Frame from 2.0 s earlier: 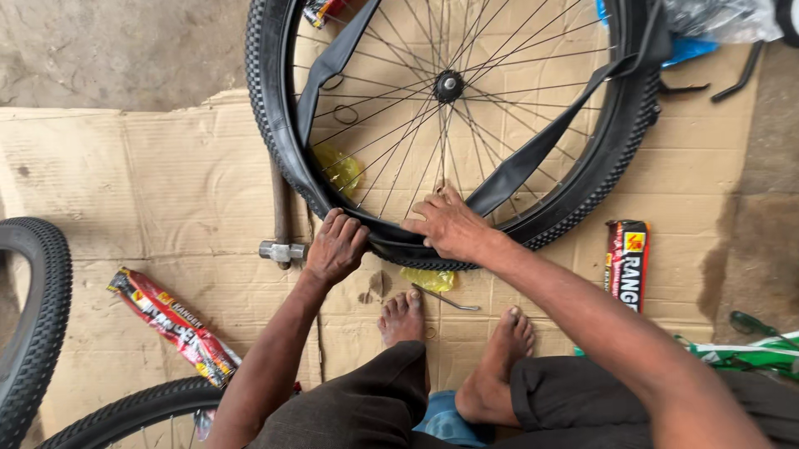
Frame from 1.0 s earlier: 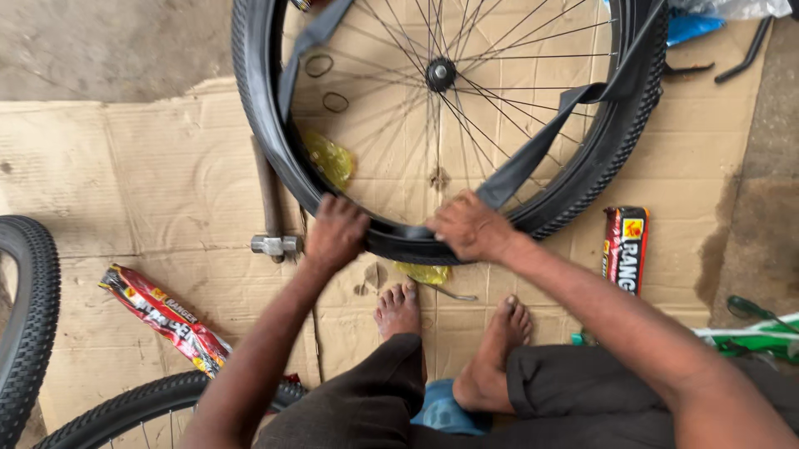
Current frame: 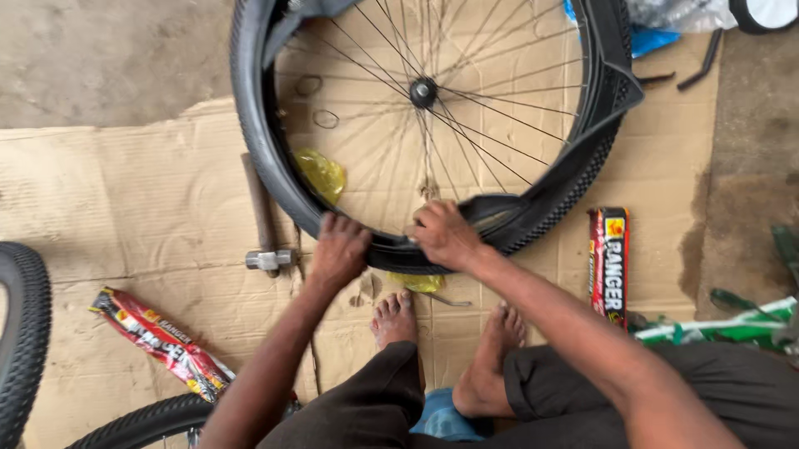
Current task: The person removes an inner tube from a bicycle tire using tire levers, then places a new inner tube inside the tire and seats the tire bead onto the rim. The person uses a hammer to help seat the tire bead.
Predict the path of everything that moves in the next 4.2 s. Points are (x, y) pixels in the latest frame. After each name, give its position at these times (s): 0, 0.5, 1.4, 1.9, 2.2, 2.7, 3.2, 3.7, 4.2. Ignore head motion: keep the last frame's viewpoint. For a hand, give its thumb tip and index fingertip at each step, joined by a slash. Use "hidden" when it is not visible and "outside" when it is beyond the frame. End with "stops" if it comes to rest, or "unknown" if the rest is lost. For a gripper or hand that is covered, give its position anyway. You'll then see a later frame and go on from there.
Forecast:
black rubber inner tube: (556, 175) (564, 192) (554, 91) (558, 114) (557, 117) (542, 148) (522, 165) (516, 163) (507, 159)
left hand: (364, 247)/(366, 237) (378, 268)/(382, 239) (355, 247)/(377, 216) (371, 255)/(374, 235) (375, 244)/(374, 238) (357, 239)/(361, 222) (386, 270)/(387, 240) (394, 258)/(396, 244) (384, 277)/(398, 227)
right hand: (420, 236)/(405, 232) (422, 255)/(425, 245) (446, 253)/(434, 232) (435, 236)/(420, 235) (420, 261)/(419, 251) (442, 253)/(429, 237) (427, 247)/(416, 243) (418, 265)/(410, 249) (489, 219)/(464, 216)

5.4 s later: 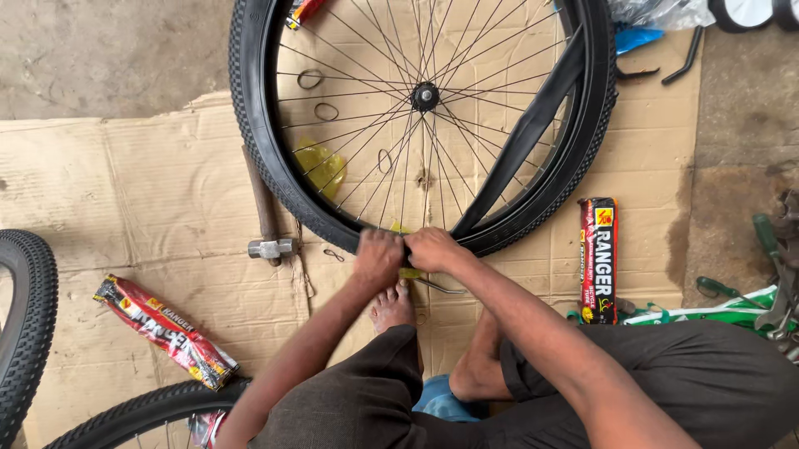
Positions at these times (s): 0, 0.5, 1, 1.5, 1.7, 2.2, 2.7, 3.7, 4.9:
black rubber inner tube: (524, 137) (523, 154) (538, 175) (529, 192) (542, 186) (547, 184) (521, 205) hidden hidden
left hand: (390, 247)/(389, 240) (391, 266)/(399, 231) (402, 258)/(408, 238) (372, 257)/(384, 223) (404, 262)/(413, 236) (385, 254)/(395, 238) (418, 272)/(419, 237) (322, 188)/(283, 193) (312, 181)/(307, 174)
right hand: (413, 257)/(410, 250) (433, 225)/(421, 227) (433, 265)/(431, 253) (420, 247)/(406, 235) (429, 241)/(414, 235) (442, 249)/(426, 241) (434, 259)/(430, 250) (411, 225)/(407, 214) (419, 255)/(423, 243)

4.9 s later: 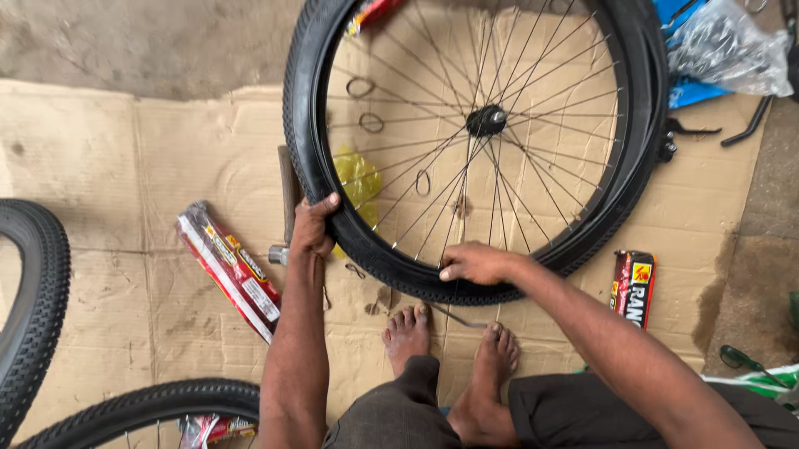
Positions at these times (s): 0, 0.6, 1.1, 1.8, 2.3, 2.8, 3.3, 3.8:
left hand: (340, 190)/(336, 181) (344, 190)/(300, 172) (368, 220)/(355, 212) (335, 163)/(299, 142) (367, 215)/(346, 210) (344, 188)/(330, 175) (380, 232)/(355, 220) (354, 212)/(345, 198)
right hand: (438, 279)/(443, 267) (363, 254)/(374, 240) (414, 272)/(410, 256) (353, 231)/(354, 211) (380, 258)/(374, 238) (355, 234)/(370, 231) (408, 273)/(396, 254) (369, 249)/(375, 239)

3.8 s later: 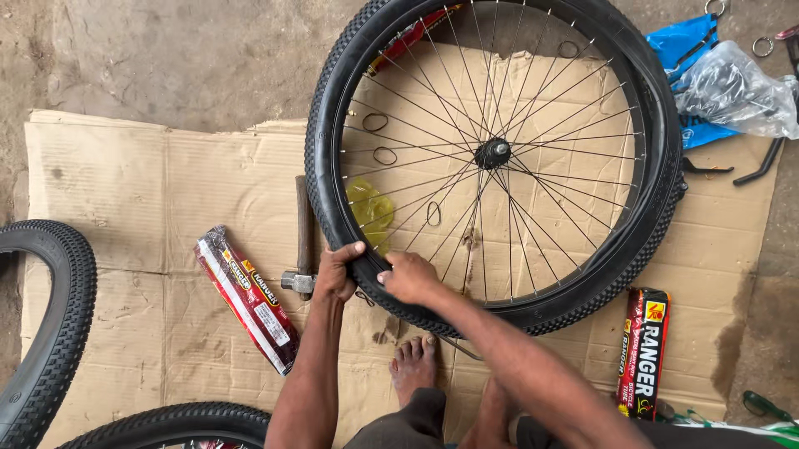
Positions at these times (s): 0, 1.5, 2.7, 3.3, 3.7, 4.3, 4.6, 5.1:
left hand: (365, 239)/(357, 225) (363, 228)/(344, 217) (361, 234)/(361, 218) (365, 228)/(333, 201) (425, 328)/(425, 291) (382, 265)/(347, 257) (367, 229)/(343, 218) (358, 233)/(348, 210)
right hand: (379, 276)/(385, 266) (390, 282)/(386, 265) (397, 293)/(406, 290) (398, 274)/(397, 255) (439, 307)/(430, 289) (411, 287)/(403, 278) (375, 260)/(382, 254) (364, 262)/(381, 265)

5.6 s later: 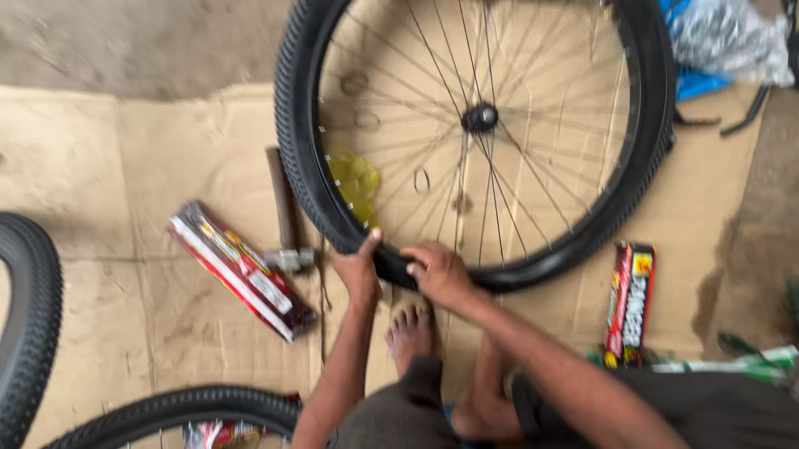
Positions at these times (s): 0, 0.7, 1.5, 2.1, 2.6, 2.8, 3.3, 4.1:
spoked bicycle wheel with black tire: (479, 118) (507, 57) (706, 128) (705, 149) (720, 144) (718, 146) (705, 136) outside
metal tire lever: hidden hidden (485, 196) (487, 204) (446, 225) (411, 241) (472, 301) (472, 301)
left hand: (376, 224)/(350, 216) (344, 110)/(295, 93) (506, 146)/(461, 65) (508, 192)/(468, 105) (519, 210)/(517, 122) (524, 216)/(511, 133) (546, 213)/(524, 134) (684, 277)/(781, 215)
right hand: (411, 265)/(406, 251) (429, 313)/(429, 296) (488, 187)/(468, 189) (489, 212)/(468, 206) (409, 211)/(406, 206) (413, 229)/(416, 222) (452, 221)/(475, 189) outside

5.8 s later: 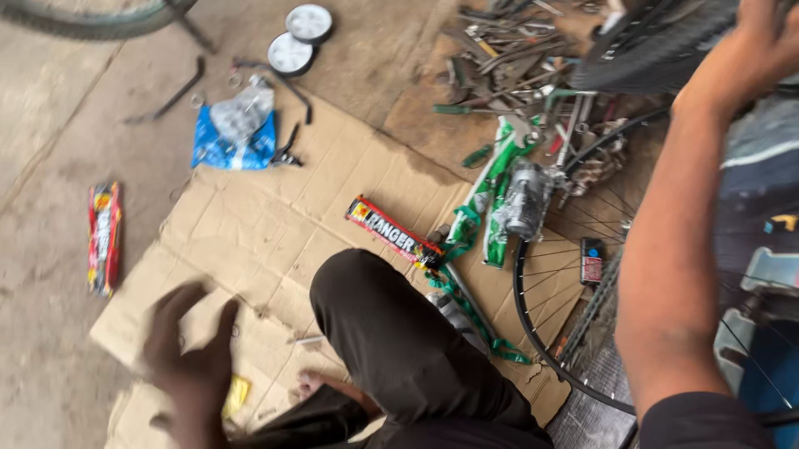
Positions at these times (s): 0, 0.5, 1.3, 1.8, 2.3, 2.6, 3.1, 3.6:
bare spoked wheel with green rim tape: (612, 262) (612, 262) (641, 244) (623, 168) (299, 140) (94, 219) (235, 249) (205, 278)
left hand: (233, 309)/(207, 293) (338, 313)/(329, 302) (632, 374)/(644, 310) (526, 312)/(516, 281) outside (75, 351)/(46, 355) (325, 298)/(326, 288) (226, 332)/(198, 326)

